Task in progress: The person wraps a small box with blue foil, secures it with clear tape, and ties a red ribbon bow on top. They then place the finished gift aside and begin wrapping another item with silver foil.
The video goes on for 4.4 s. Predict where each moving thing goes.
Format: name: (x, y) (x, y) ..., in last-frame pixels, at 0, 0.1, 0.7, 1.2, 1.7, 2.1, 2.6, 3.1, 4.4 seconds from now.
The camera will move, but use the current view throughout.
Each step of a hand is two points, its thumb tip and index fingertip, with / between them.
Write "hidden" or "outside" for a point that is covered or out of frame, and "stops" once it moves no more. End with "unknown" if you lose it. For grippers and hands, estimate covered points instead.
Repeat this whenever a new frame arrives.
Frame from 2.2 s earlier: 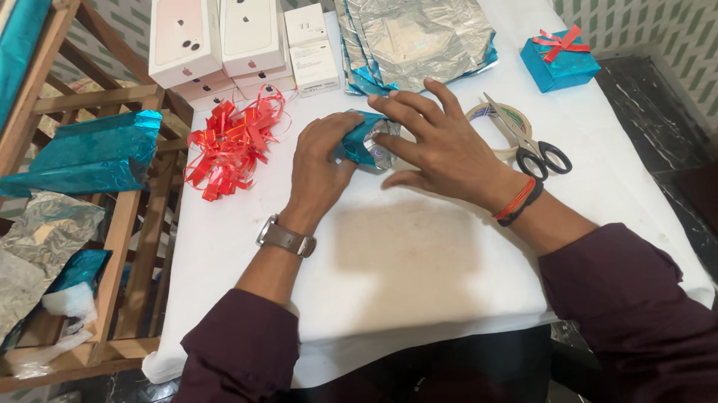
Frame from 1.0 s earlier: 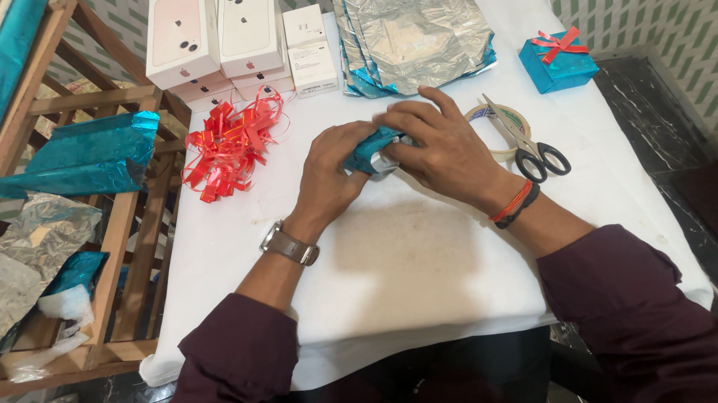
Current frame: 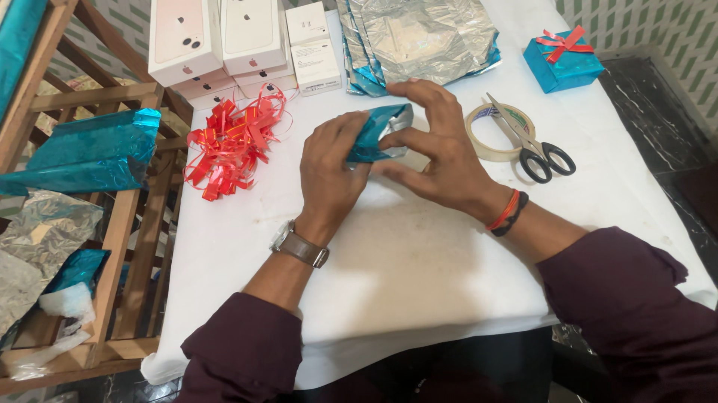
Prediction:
small box wrapped in blue foil: (376, 137) (377, 137) (386, 143) (391, 137) (368, 132) (367, 134) (371, 136) (371, 136) (381, 147)
left hand: (364, 160)/(366, 113) (368, 158)/(368, 115) (384, 162)/(382, 121) (388, 159)/(390, 132) (367, 138)/(355, 118) (365, 143)/(362, 124) (367, 147)/(362, 134) (373, 150)/(367, 137) (384, 154)/(385, 141)
right hand: (379, 173)/(385, 149) (384, 155)/(392, 146) (393, 148)/(400, 143) (401, 140)/(405, 139) (402, 124)/(408, 85) (393, 142)/(392, 109) (393, 148)/(387, 123) (390, 149)/(381, 130) (392, 140)/(388, 130)

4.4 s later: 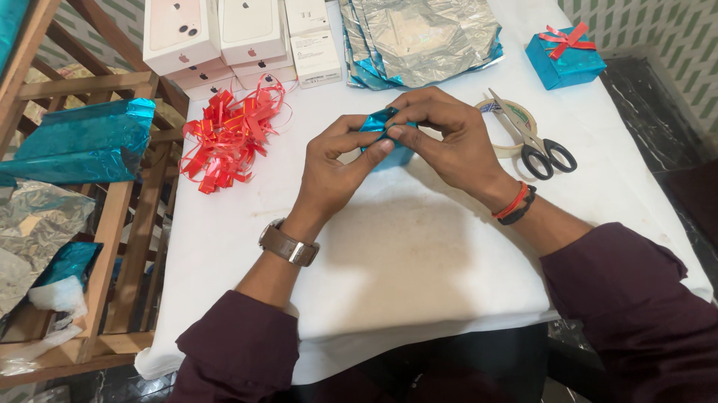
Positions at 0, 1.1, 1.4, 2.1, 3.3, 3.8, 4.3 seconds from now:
left hand: (387, 148)/(389, 135) (372, 142)/(376, 128) (374, 142)/(375, 124) (376, 142)/(372, 122) (376, 139)/(377, 135) (369, 138)/(376, 135) (369, 139)/(376, 131)
right hand: (397, 134)/(392, 123) (390, 143)/(387, 123) (391, 144)/(388, 125) (392, 142)/(392, 134) (389, 142)/(379, 130) (393, 140)/(386, 128) (394, 136)/(388, 128)

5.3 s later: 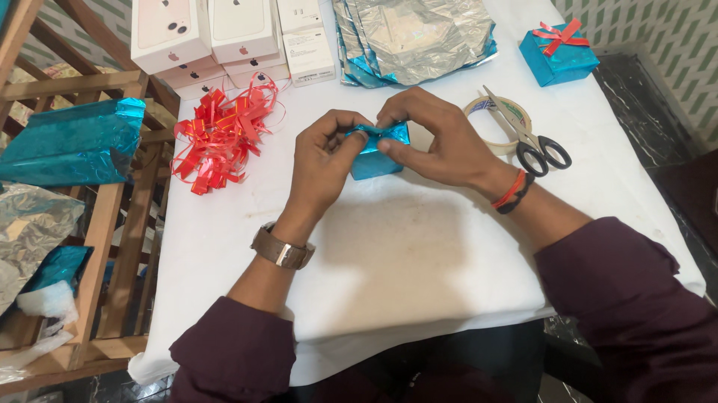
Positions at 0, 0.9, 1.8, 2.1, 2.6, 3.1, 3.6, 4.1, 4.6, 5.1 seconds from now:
small box wrapped in blue foil: (378, 151) (377, 145) (376, 138) (372, 134) (361, 128) (364, 127) (362, 127) stops
roll of clear tape: (496, 125) (496, 125) (496, 125) (496, 125) (493, 128) (492, 128) (480, 122) (404, 94) (391, 109) (396, 130)
black-handled scissors: (524, 135) (524, 135) (524, 135) (524, 135) (523, 141) (524, 133) (499, 135) (443, 137) (435, 149) (416, 170)
left hand: (361, 137)/(367, 129) (371, 147)/(368, 118) (372, 141)/(372, 100) (366, 134)/(368, 104) (354, 128)/(359, 101) (358, 132)/(361, 101) (357, 129)/(360, 98) (361, 124)/(337, 70) (354, 122)/(351, 102) (354, 120)/(353, 113)
right hand: (385, 150)/(387, 126) (383, 144)/(381, 133) (379, 136)/(385, 130) (386, 140)/(397, 131) (481, 87)/(501, 91) (502, 121)/(509, 104) (463, 147)/(481, 130) (405, 136)/(415, 120) (398, 158)/(397, 138) (398, 182)/(406, 162)

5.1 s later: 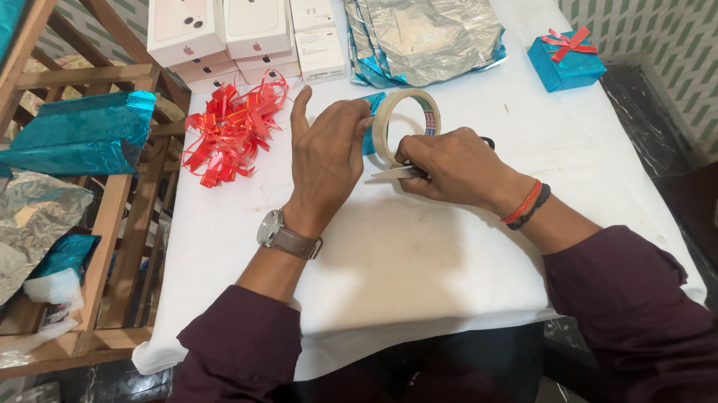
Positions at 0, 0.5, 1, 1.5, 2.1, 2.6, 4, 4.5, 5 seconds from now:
roll of clear tape: (406, 128) (394, 155) (393, 157) (395, 157) (393, 161) (379, 151) (388, 156) (391, 148) (407, 201)
black-handled scissors: (424, 168) (419, 176) (461, 128) (430, 120) (422, 111) (451, 99) (411, 179) (408, 179) (404, 181)
left hand: (366, 117)/(365, 110) (362, 112)/(359, 104) (371, 114)/(364, 108) (369, 115)/(365, 110) (369, 113)/(363, 107) (360, 110)/(353, 103) stops
right hand: (406, 180)/(414, 160) (394, 194)/(395, 178) (435, 89)/(423, 125) (458, 72)/(428, 115) (422, 148)/(413, 104) (511, 82)/(412, 113) (452, 186)/(386, 207) (430, 198)/(381, 207) (381, 219)/(390, 213)

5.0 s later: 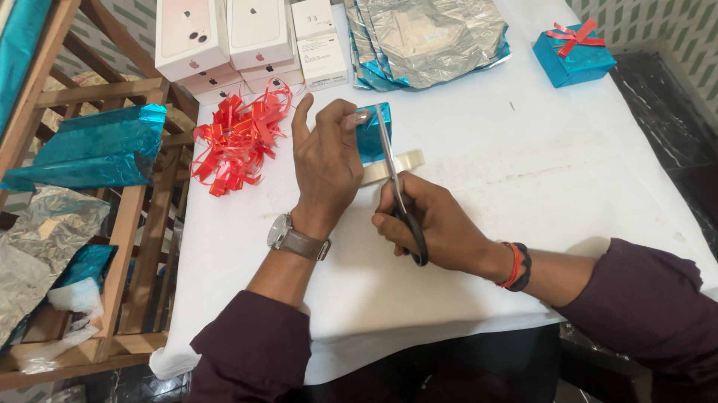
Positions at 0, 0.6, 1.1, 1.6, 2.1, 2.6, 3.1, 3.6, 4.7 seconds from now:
black-handled scissors: (396, 185) (464, 133) (452, 116) (473, 138) (467, 144) (474, 146) stops
cut piece of clear tape: (363, 116) (360, 118) (361, 122) (365, 122) (364, 124) (360, 124) (365, 122) (410, 55) (382, 92)
left hand: (349, 117)/(349, 108) (351, 115)/(346, 105) (360, 119)/(353, 113) (363, 119)/(354, 113) (362, 121)/(356, 113) (357, 124)/(354, 121) (359, 122)/(356, 118) (372, 129)/(360, 119) (377, 126)/(371, 96)
right hand: (378, 223)/(388, 216) (415, 174)/(435, 138) (443, 154)/(451, 100) (468, 168)/(471, 125) (483, 164)/(456, 130) (430, 134)/(428, 103) (376, 131)/(371, 116) (425, 49)/(419, 55) (393, 92)/(400, 55)

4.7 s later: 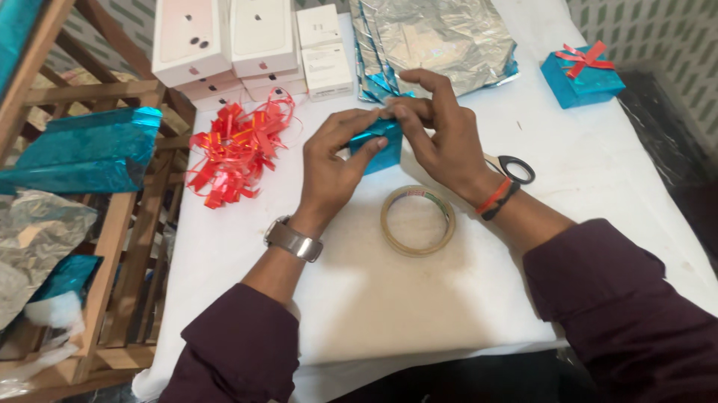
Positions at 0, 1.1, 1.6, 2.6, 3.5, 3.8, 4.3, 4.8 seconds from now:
small box wrapped in blue foil: (377, 143) (350, 134) (355, 128) (362, 140) (363, 134) (366, 130) (362, 127) (348, 129)
left hand: (381, 143)/(377, 113) (364, 138)/(361, 112) (363, 139)/(348, 91) (365, 154)/(357, 115) (365, 146)/(335, 85) (357, 134)/(318, 99) (331, 121)/(359, 123) (316, 112)/(346, 105)
right hand: (399, 110)/(408, 74) (377, 140)/(371, 132) (379, 140)/(370, 134) (374, 146)/(374, 143) (377, 144)/(396, 86) (387, 124)/(393, 103) (365, 173)/(363, 120) (362, 180)/(359, 128)

